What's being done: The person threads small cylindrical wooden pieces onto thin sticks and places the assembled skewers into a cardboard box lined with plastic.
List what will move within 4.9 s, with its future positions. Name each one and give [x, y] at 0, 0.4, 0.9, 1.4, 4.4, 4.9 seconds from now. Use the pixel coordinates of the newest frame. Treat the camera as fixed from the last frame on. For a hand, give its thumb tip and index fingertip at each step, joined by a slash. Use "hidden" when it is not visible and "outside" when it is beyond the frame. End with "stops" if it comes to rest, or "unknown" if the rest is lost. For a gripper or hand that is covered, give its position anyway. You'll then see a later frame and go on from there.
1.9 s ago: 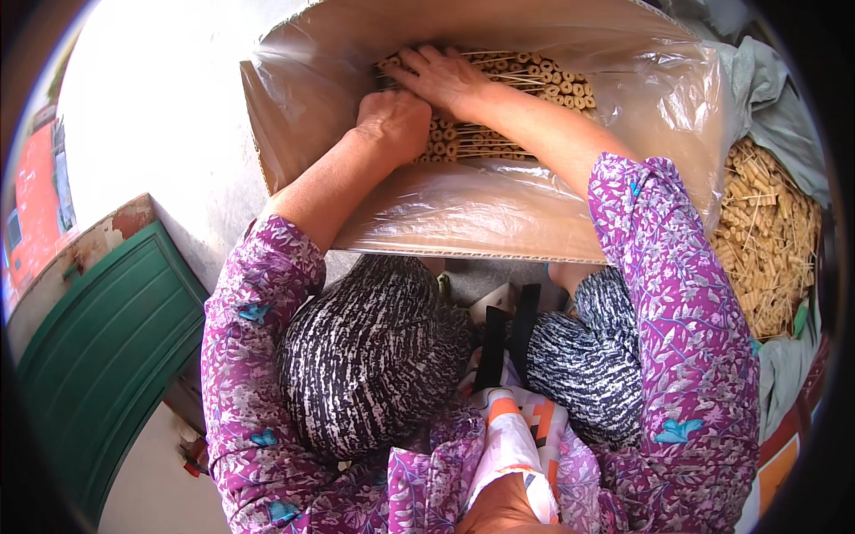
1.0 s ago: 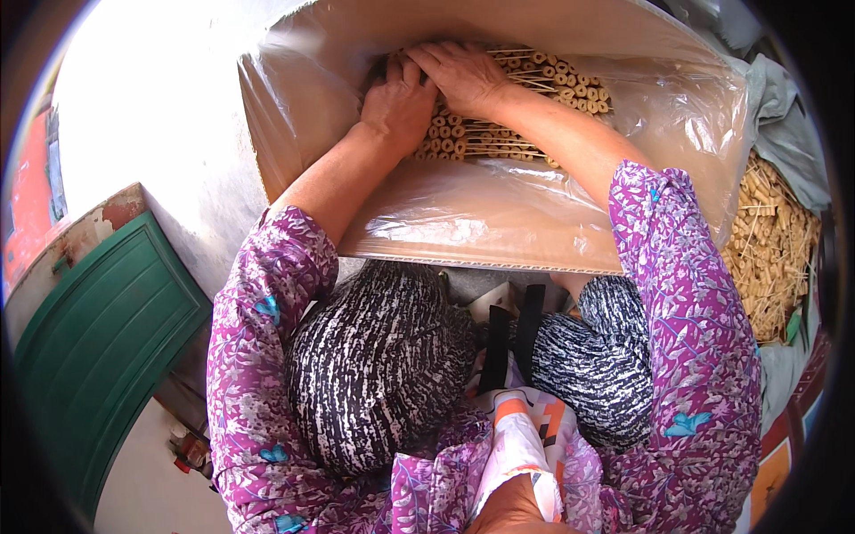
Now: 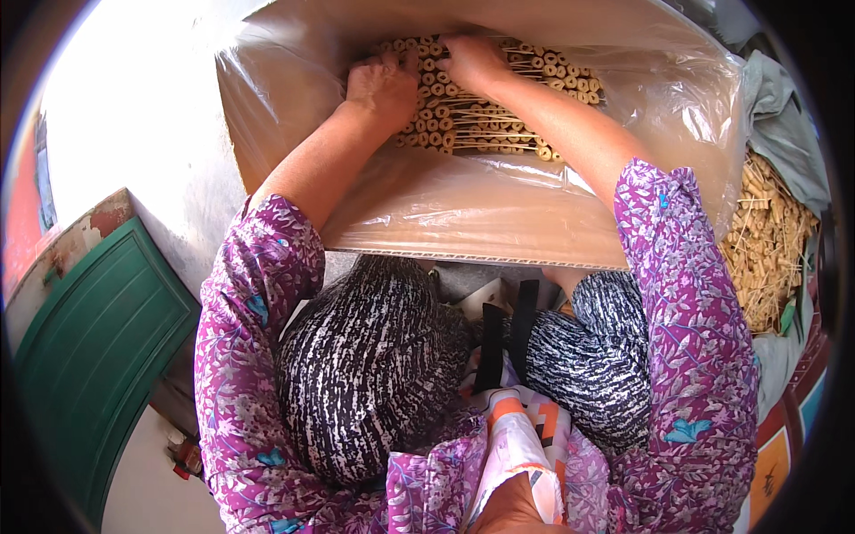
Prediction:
left hand: [397, 89]/[408, 51] [405, 85]/[410, 62] [405, 74]/[415, 50] [402, 74]/[418, 41] [582, 499]/[627, 496] [757, 355]/[774, 329]
right hand: [442, 63]/[443, 48] [464, 76]/[468, 68] [454, 90]/[454, 82] [452, 79]/[446, 79] unknown

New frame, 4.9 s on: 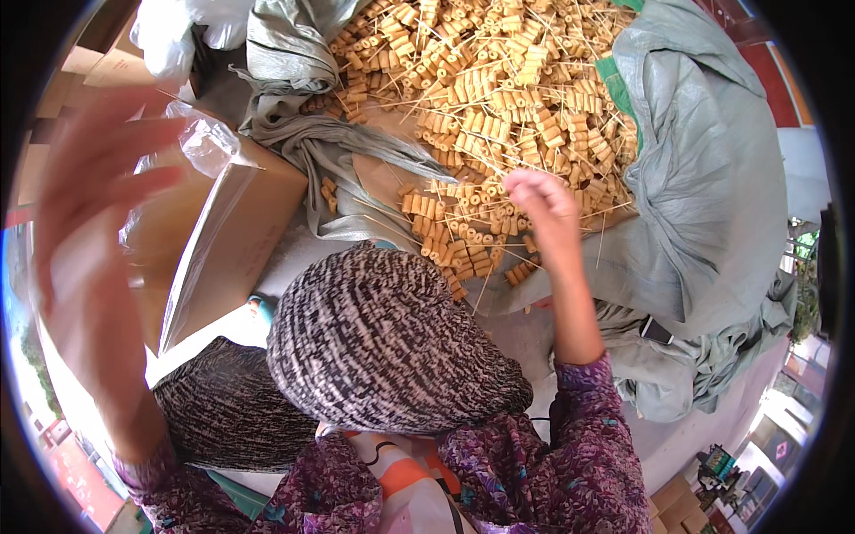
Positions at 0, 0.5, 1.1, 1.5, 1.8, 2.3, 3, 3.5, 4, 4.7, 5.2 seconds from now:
bunch of skewers with tan cylindrical pieces: hidden hidden [395, 199] [333, 212] [330, 213] [329, 205] [279, 198] [320, 205] [331, 195] [320, 198] [309, 198]
left hand: [158, 223]/[182, 131] [390, 243]/[392, 222] [392, 206]/[392, 181] [323, 199]/[332, 194] [317, 200]/[332, 194] [331, 198]/[329, 187] [276, 183]/[270, 171] [297, 180]/[327, 181] [305, 177]/[341, 175] [298, 179]/[328, 175] [275, 179]/[318, 171]
right hand: [506, 188]/[498, 180] [461, 234]/[463, 231] [406, 215]/[411, 196] [424, 222]/[419, 202] [417, 217]/[419, 192] [354, 225]/[360, 198] [393, 216]/[387, 189] [401, 197]/[384, 178] [358, 179]/[333, 165] [409, 212]/[413, 203] [312, 207]/[298, 188]

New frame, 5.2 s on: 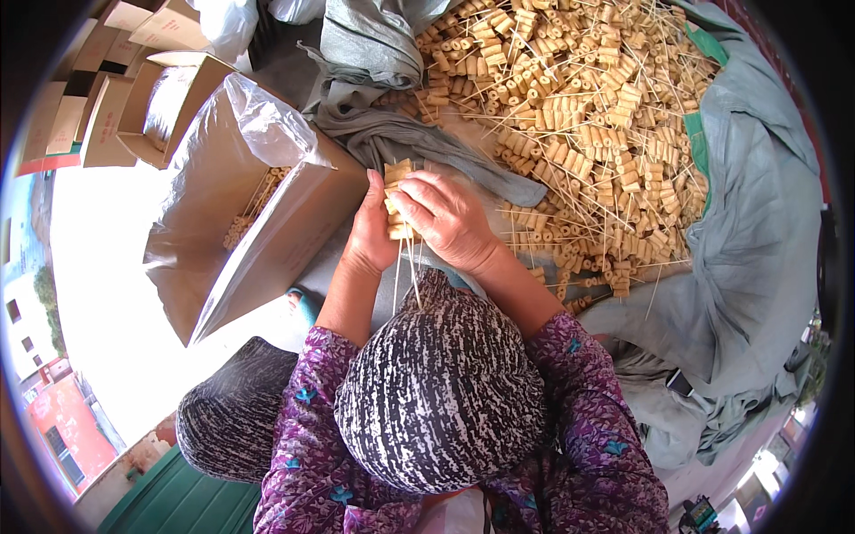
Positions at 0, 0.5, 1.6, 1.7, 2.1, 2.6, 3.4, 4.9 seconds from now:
bunch of skewers with tan cylindrical pieces: [402, 203] [396, 189] [386, 167] [353, 180] [337, 185] [327, 190] [338, 195] [330, 182]
left hand: [365, 172]/[414, 174] [369, 166]/[402, 159] [346, 133]/[400, 119] [329, 136]/[392, 119] [302, 151]/[361, 133] [288, 175]/[350, 141] [315, 190]/[342, 123] [331, 334]/[262, 122]
right hand: [406, 216]/[398, 195] [460, 227]/[460, 207] [328, 164]/[277, 152] [342, 228]/[302, 217] [355, 247]/[320, 233] [356, 243]/[318, 230] [348, 175]/[339, 139] [352, 99]/[332, 83]

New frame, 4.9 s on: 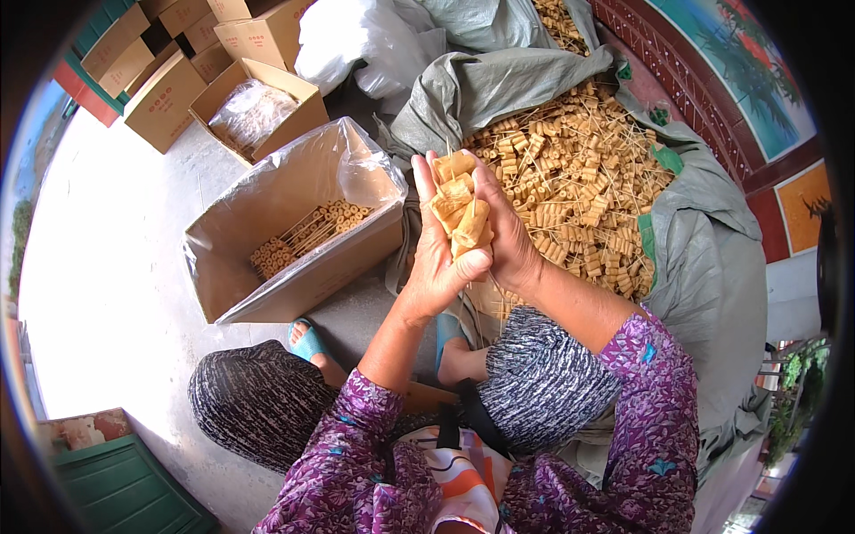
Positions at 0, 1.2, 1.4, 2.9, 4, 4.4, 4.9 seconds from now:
bunch of skewers with tan cylindrical pieces: [460, 207] [417, 208] [410, 208] [412, 211] [412, 200] [390, 166] [291, 188]
left hand: [490, 258]/[411, 160] [375, 208]/[401, 172] [369, 210]/[407, 178] [386, 205]/[394, 169] [415, 210]/[403, 171] [388, 164]/[380, 129] [305, 209]/[282, 150]
right hand: [487, 169]/[454, 156] [409, 236]/[443, 162] [402, 245]/[438, 162] [399, 248]/[437, 166] [431, 213]/[429, 160] [433, 157]/[408, 127] [385, 251]/[377, 235]

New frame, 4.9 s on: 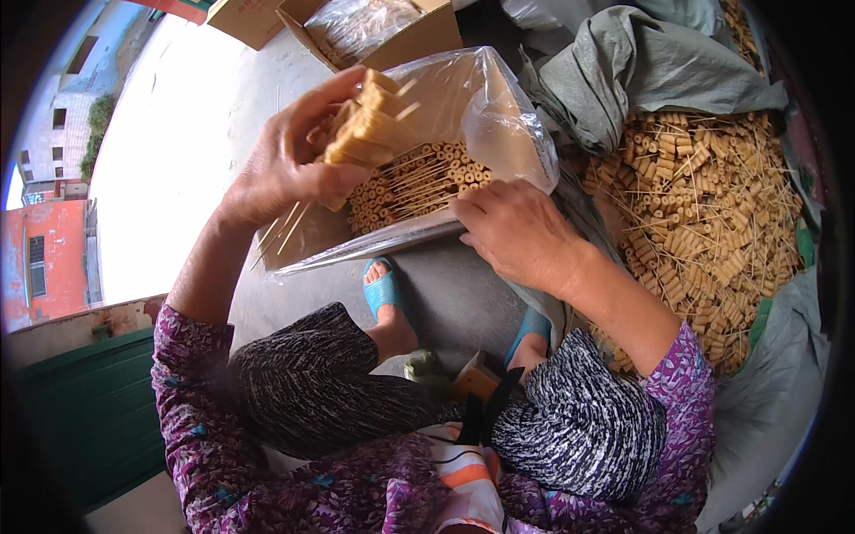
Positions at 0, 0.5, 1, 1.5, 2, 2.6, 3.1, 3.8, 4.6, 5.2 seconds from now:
bunch of skewers with tan cylindrical pieces: [353, 138] [413, 222] [418, 225] [418, 227] [421, 223] [423, 218] [416, 223] hidden hidden hidden
left hand: [359, 172]/[361, 80] [416, 245]/[427, 188] [414, 247]/[439, 202] [414, 250]/[436, 203] [416, 248]/[439, 206] [413, 242]/[439, 198] [413, 201]/[416, 167] [397, 162]/[413, 130] [599, 320]/[607, 291] [586, 337]/[587, 317]
right hand: [471, 228]/[469, 205] [490, 274]/[485, 259] [489, 273]/[479, 258] [485, 271]/[475, 255] [484, 260]/[475, 244] [483, 249]/[472, 233] [483, 246]/[471, 227] [603, 319]/[606, 307] [581, 382]/[585, 386] [574, 379]/[568, 367]

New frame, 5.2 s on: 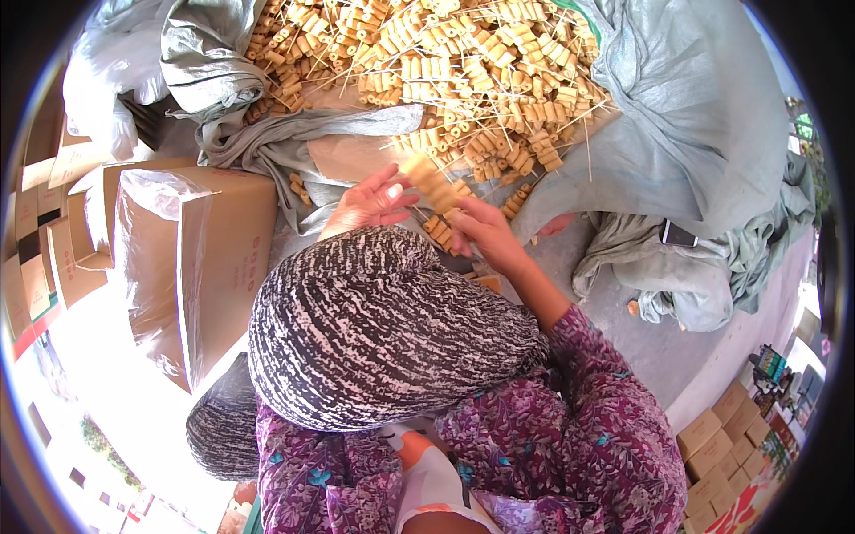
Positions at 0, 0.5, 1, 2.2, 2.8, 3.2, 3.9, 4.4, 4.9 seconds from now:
bunch of skewers with tan cylindrical pieces: [430, 183] [323, 170] [332, 175] [340, 178] [295, 157] [265, 162] [304, 172] [310, 179] [313, 185]
left hand: [397, 183]/[401, 167] [323, 160]/[317, 150] [331, 167]/[327, 155] [338, 171]/[334, 159] [297, 151]/[285, 137] [264, 152]/[266, 138] [263, 164]/[308, 141] [277, 168]/[317, 154] [290, 175]/[315, 158]
right hand: [455, 216]/[442, 214] [451, 196]/[461, 170] [466, 202]/[470, 179] [457, 209]/[454, 188] [450, 224]/[450, 199] [460, 213]/[459, 202] [310, 196]/[293, 193] [323, 209]/[302, 204] [443, 211]/[442, 194]

